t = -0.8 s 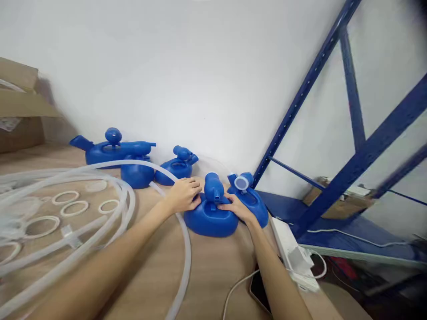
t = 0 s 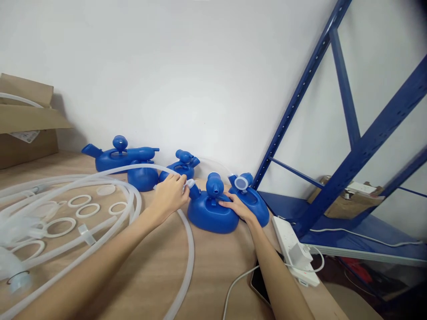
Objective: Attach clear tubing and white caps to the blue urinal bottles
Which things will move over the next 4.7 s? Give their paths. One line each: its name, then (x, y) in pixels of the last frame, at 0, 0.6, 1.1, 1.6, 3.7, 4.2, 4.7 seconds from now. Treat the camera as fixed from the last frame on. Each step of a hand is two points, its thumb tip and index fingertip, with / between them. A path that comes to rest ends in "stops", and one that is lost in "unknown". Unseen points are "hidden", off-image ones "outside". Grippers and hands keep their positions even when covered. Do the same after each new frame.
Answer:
blue urinal bottle: (212, 215) (217, 212) (221, 213) (208, 211) stops
clear corrugated tube with cap: (100, 174) (106, 178) (111, 174) (109, 174) (112, 169) (106, 170) (113, 169)
left hand: (186, 185)/(185, 184) (185, 213)/(187, 207) (205, 214)/(206, 185) (201, 216)/(217, 193) (204, 187)/(199, 199) (200, 189)/(196, 194) (204, 187)/(200, 199)
right hand: (219, 201)/(215, 196) (215, 198)/(212, 194) (215, 202)/(223, 171) (214, 181)/(210, 175) unknown

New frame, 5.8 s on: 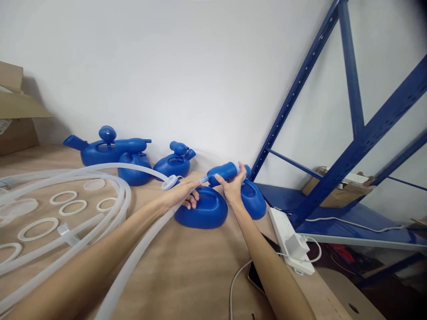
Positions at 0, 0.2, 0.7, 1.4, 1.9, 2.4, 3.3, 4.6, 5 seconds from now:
blue funnel cup: (222, 174) (238, 167) (252, 160) (255, 160) (256, 160) (245, 161) (229, 170) (233, 171) (230, 167)
clear corrugated tube with cap: (93, 166) (87, 168) (78, 167) (85, 166) (85, 166) (83, 165) stops
left hand: (201, 179)/(203, 187) (201, 179)/(198, 186) (194, 193)/(195, 206) (186, 205)/(188, 217) (205, 184)/(199, 199) (213, 180)/(210, 186) (215, 193)/(217, 195) (216, 192)/(213, 196) (208, 179)/(207, 182)
right hand: (216, 174)/(238, 162) (231, 166)/(256, 157) (247, 160)/(273, 150) (253, 160)/(275, 152) (252, 161)/(275, 151) (239, 168)/(265, 143) (232, 182)/(246, 142) (227, 193)/(247, 145) (221, 184)/(246, 144)

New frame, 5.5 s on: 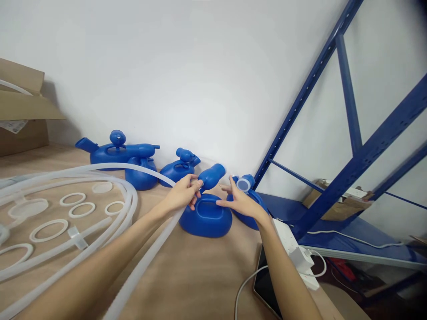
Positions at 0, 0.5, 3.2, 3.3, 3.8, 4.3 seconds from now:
blue urinal bottle: (206, 218) (207, 221) (222, 193) stops
blue funnel cup: (211, 176) (212, 182) (240, 177) (240, 178) (245, 177) (245, 178)
clear corrugated tube with cap: (93, 166) (96, 171) (122, 245) (144, 230) (179, 192) (129, 251)
left hand: (202, 180)/(201, 180) (207, 186)/(206, 182) (107, 196)/(122, 174) (151, 172)/(161, 142) (196, 152)/(198, 159) (170, 163)/(172, 163)
right hand: (215, 200)/(225, 175) (208, 201)/(211, 199) (230, 182)/(242, 181) (231, 183)/(245, 182) (234, 185)/(246, 185) (239, 186)/(255, 181)

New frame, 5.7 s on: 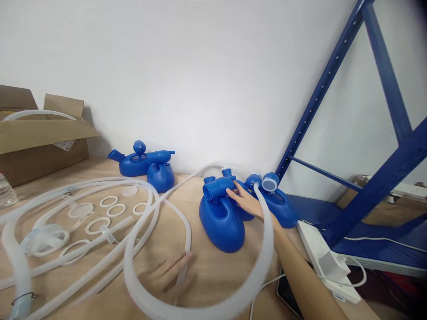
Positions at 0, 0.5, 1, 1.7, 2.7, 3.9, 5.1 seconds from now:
blue urinal bottle: (222, 224) (221, 224) (227, 225) (226, 235) (223, 225) (229, 228) (224, 231)
blue funnel cup: (218, 188) (217, 187) (222, 190) (222, 202) (218, 197) stops
white plastic ring: (141, 209) (141, 209) (138, 192) (194, 192) (193, 195) (192, 196) (189, 195)
white plastic ring: (116, 210) (116, 210) (116, 210) (116, 210) (116, 210) (117, 211) (211, 202)
right hand: (225, 190)/(228, 180) (213, 202)/(229, 173) (222, 206)/(228, 174) (224, 214)/(216, 183) (221, 199)/(218, 178) (222, 195)/(216, 177) (212, 207)/(216, 181)

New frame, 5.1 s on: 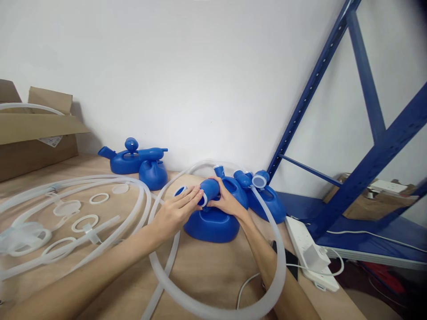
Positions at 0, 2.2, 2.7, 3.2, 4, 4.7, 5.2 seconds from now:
blue funnel cup: (208, 191) (205, 186) (211, 186) (218, 179) (217, 175) stops
white plastic ring: (201, 197) (195, 190) (204, 185) (219, 174) (218, 170) stops
clear corrugated tube with cap: (142, 196) hidden (94, 183) (84, 168) (99, 176) (99, 162) (93, 166)
right hand: (203, 203)/(207, 177) (203, 197)/(211, 174) (208, 195)/(216, 177) (221, 184)/(213, 179) (219, 180)/(213, 177) (219, 180)/(212, 177) unknown

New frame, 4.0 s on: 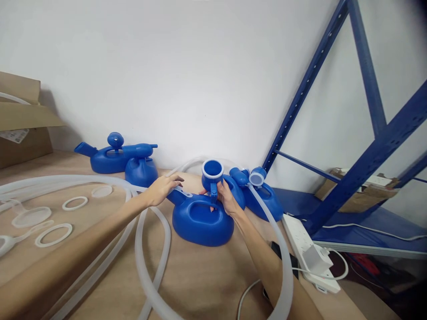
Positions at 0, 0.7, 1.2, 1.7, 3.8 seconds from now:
clear corrugated tube with cap: (67, 179) (66, 161) (56, 166) (61, 177) (51, 114)
left hand: (177, 179)/(184, 183) (178, 182)/(181, 185) (185, 198)/(186, 196) (184, 195)/(181, 198) (39, 113)/(55, 122)

